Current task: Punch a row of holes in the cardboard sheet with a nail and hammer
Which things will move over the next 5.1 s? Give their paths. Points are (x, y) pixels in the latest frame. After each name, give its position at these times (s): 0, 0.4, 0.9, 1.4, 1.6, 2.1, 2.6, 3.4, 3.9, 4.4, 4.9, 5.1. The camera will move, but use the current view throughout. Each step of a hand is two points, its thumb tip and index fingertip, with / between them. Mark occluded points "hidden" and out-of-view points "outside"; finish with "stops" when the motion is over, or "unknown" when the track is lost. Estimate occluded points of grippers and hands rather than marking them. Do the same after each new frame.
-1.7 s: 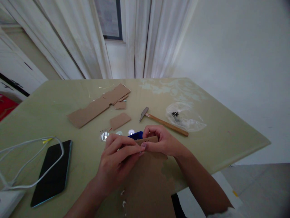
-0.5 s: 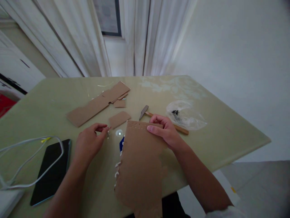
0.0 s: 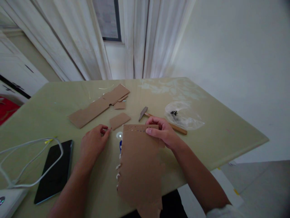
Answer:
large perforated cardboard sheet: (141, 168) (141, 172) (144, 177) (145, 183) (144, 183) (142, 180) (142, 178) (144, 181) (145, 174) (146, 176) (145, 179) (144, 180)
steel nail: hidden hidden hidden hidden hidden hidden hidden (139, 156) (107, 129) hidden hidden hidden
left hand: (109, 128)/(108, 130) (119, 130)/(122, 129) (133, 145)/(139, 146) (134, 149)/(138, 149) (132, 152)/(137, 151) (131, 147)/(137, 146) (130, 140)/(133, 136) (132, 158)/(137, 163) (105, 127)/(105, 126) (111, 126)/(111, 124) (128, 145)/(135, 143) (131, 145)/(137, 143)
right hand: (145, 130)/(148, 129) (147, 134)/(148, 131) (147, 141)/(147, 137) (146, 151)/(146, 144) (145, 154)/(146, 146) (145, 149)/(147, 142) (144, 147)/(146, 140) (141, 150)/(140, 141) (148, 134)/(145, 127) (149, 137)/(146, 131) (147, 141)/(142, 134) (147, 143)/(141, 135)

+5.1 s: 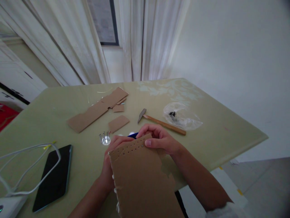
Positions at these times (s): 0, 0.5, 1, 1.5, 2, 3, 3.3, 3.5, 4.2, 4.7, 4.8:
large perforated cardboard sheet: (143, 183) (141, 186) (145, 180) (145, 183) (146, 179) (143, 178) (144, 179) (145, 179) (140, 182) (147, 185) (149, 188)
steel nail: hidden hidden hidden (139, 151) (108, 135) hidden hidden hidden hidden hidden hidden
left hand: (129, 148)/(135, 146) (131, 153)/(135, 152) (113, 139)/(121, 132) (135, 153)/(138, 156) (108, 131)/(106, 129) (129, 145)/(134, 140) (130, 147)/(137, 147) (129, 147)/(136, 147) (131, 148)/(138, 150) (129, 138)/(132, 134) (140, 141)/(142, 140)
right hand: (145, 145)/(139, 138) (142, 150)/(138, 143) (143, 145)/(139, 136) (138, 153)/(134, 139) (145, 140)/(141, 132) (146, 141)/(140, 132) (146, 142)/(140, 133) (145, 141)/(140, 133) (142, 146)/(137, 137) (142, 139)/(139, 131) (142, 141)/(137, 131)

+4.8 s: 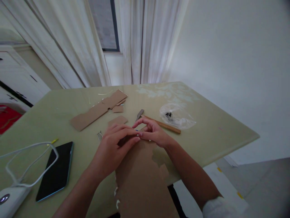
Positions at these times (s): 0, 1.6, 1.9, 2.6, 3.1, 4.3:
large perforated cardboard sheet: (142, 177) (148, 144) (149, 148) (150, 150) (148, 155) (139, 151)
blue plastic basket: (127, 131) (127, 131) (127, 131) (127, 146) (121, 149) (121, 149)
steel nail: (139, 136) (105, 135) hidden hidden hidden hidden
left hand: (136, 136)/(138, 135) (102, 131)/(101, 131) (105, 130)/(105, 129) (127, 158)/(124, 130) (122, 128)/(123, 125) (131, 131)/(130, 131)
right hand: (137, 135)/(134, 128) (149, 114)/(145, 114) (147, 116)/(145, 116) (148, 116)/(145, 117) (147, 118)/(148, 122) (143, 127)/(142, 128)

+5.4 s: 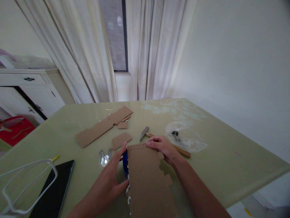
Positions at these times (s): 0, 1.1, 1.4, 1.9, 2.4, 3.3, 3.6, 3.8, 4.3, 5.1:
large perforated cardboard sheet: (150, 183) (149, 186) (150, 189) (150, 189) (150, 190) (149, 190) stops
steel nail: hidden hidden hidden (98, 154) (98, 154) (102, 160) (102, 157) (102, 159) (129, 149) (131, 149)
left hand: (128, 174)/(125, 144) (130, 174)/(128, 148) (123, 175)/(125, 149) (99, 154)/(96, 154) (97, 157)/(95, 159) (101, 160)/(98, 165) (100, 155)/(98, 158) (105, 150)/(103, 147) (128, 146)/(128, 145) (128, 149)/(130, 148)

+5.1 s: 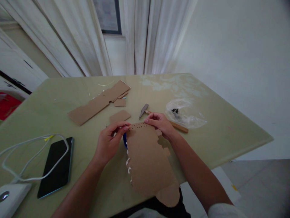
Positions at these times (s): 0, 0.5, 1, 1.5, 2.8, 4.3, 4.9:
wooden-handled hammer: (170, 123) (170, 123) (170, 123) (170, 123) (170, 123) (153, 122) (151, 123)
right hand: (143, 120)/(148, 122) (143, 120)/(148, 122) (143, 120)/(148, 122) (143, 120)/(148, 122) (145, 117)/(148, 121) (149, 122)/(157, 125) (147, 122)/(155, 127)

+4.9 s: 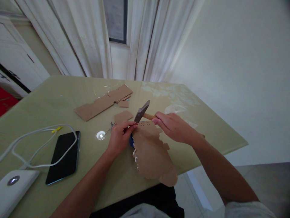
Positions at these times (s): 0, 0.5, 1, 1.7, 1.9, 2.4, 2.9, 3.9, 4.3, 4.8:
large perforated cardboard sheet: (151, 151) (152, 153) (153, 153) (153, 150) (152, 151) (151, 148) (150, 150) (152, 146) stops
wooden-handled hammer: (157, 119) (156, 121) (163, 120) stops
right hand: (153, 120)/(157, 125) (152, 121)/(157, 126) (153, 120)/(162, 124) (150, 121)/(159, 119) (149, 121)/(159, 120) (149, 120)/(158, 119) (151, 119)/(156, 122) (148, 118)/(157, 118) stops

